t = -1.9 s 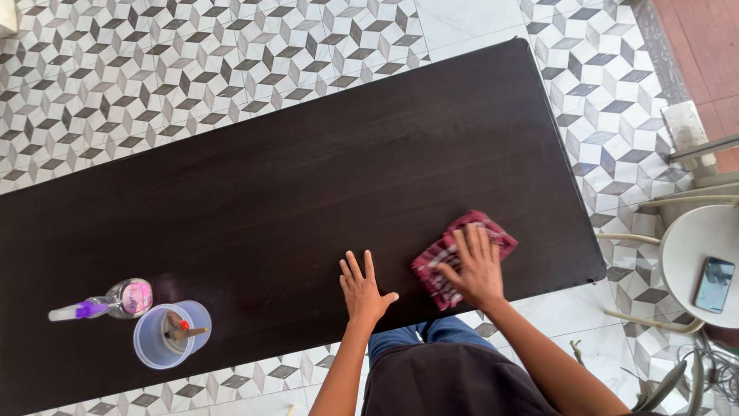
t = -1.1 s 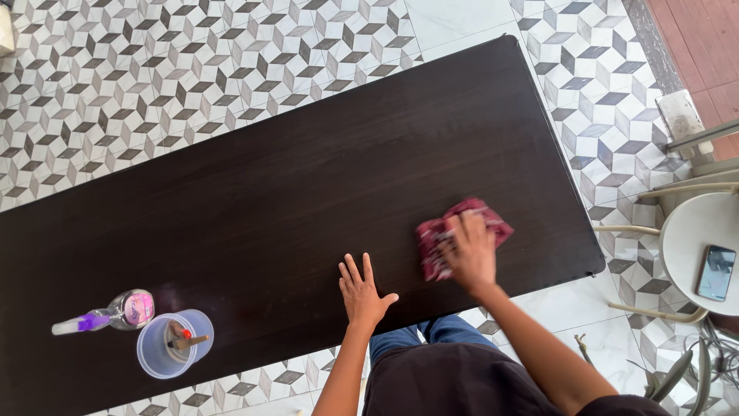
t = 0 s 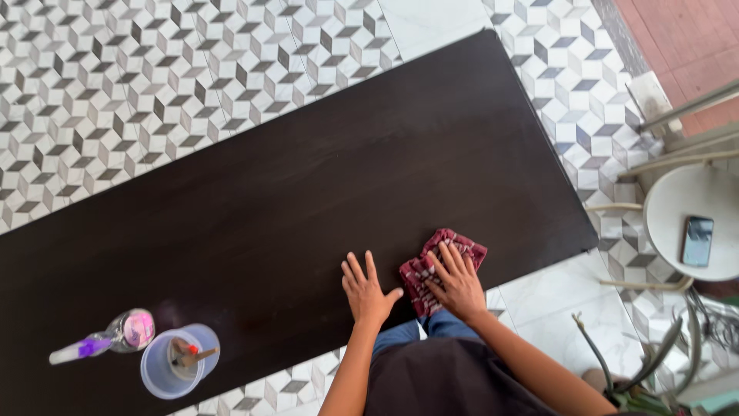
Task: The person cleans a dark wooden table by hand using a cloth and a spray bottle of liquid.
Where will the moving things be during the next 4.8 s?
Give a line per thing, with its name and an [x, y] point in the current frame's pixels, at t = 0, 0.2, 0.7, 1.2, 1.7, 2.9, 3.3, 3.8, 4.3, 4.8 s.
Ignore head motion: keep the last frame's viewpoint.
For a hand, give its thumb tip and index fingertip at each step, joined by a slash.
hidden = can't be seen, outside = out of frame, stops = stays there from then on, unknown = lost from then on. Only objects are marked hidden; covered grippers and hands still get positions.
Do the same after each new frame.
maroon checkered cloth: [442, 269] [444, 268] [481, 273] [457, 245] [489, 228] [442, 232] [424, 177] [442, 157] [418, 183] [388, 187]
left hand: [402, 292]/[365, 252] [399, 292]/[367, 251] [402, 284]/[368, 245] [406, 283]/[372, 243] [407, 278]/[372, 242] [404, 273]/[367, 234] [403, 270]/[367, 232] stops
right hand: [426, 281]/[430, 250] [428, 280]/[433, 249] [467, 283]/[480, 253] [446, 258]/[451, 227] [475, 241]/[480, 210] [434, 244]/[429, 213] [411, 190]/[415, 160] [428, 167]/[435, 138] [407, 195]/[406, 166] [382, 201]/[377, 172]

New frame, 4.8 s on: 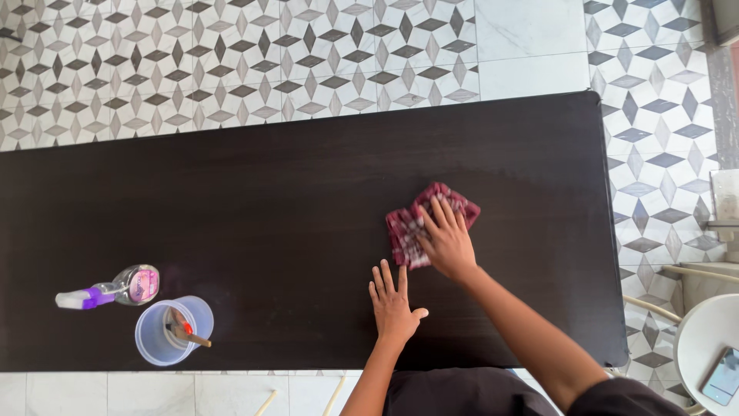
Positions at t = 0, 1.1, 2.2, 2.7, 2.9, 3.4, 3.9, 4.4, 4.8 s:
maroon checkered cloth: [431, 224] [519, 275] [505, 322] [579, 312] [536, 307] [560, 330] [560, 321] [549, 333] [566, 288]
left hand: [427, 312]/[400, 263] [424, 311]/[398, 261] [455, 336]/[446, 287] [456, 336]/[447, 288] [454, 336]/[445, 288] [450, 336]/[441, 289] [447, 335]/[442, 290] [467, 338]/[445, 286] [471, 336]/[449, 283]
right hand: [420, 236]/[424, 206] [503, 281]/[515, 251] [498, 331]/[506, 302] [560, 316]/[586, 292] [519, 314]/[541, 287] [543, 334]/[570, 309] [536, 319]/[570, 300] [534, 335]/[560, 311] [549, 298]/[570, 269]

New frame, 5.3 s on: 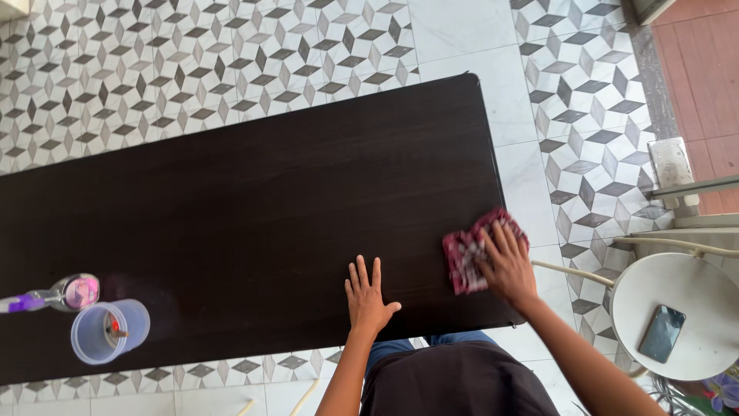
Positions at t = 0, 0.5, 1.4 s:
maroon checkered cloth: [484, 251] [468, 249] [472, 186]
right hand: [474, 260]/[481, 230] [458, 258]/[463, 227] [463, 196]/[471, 167]

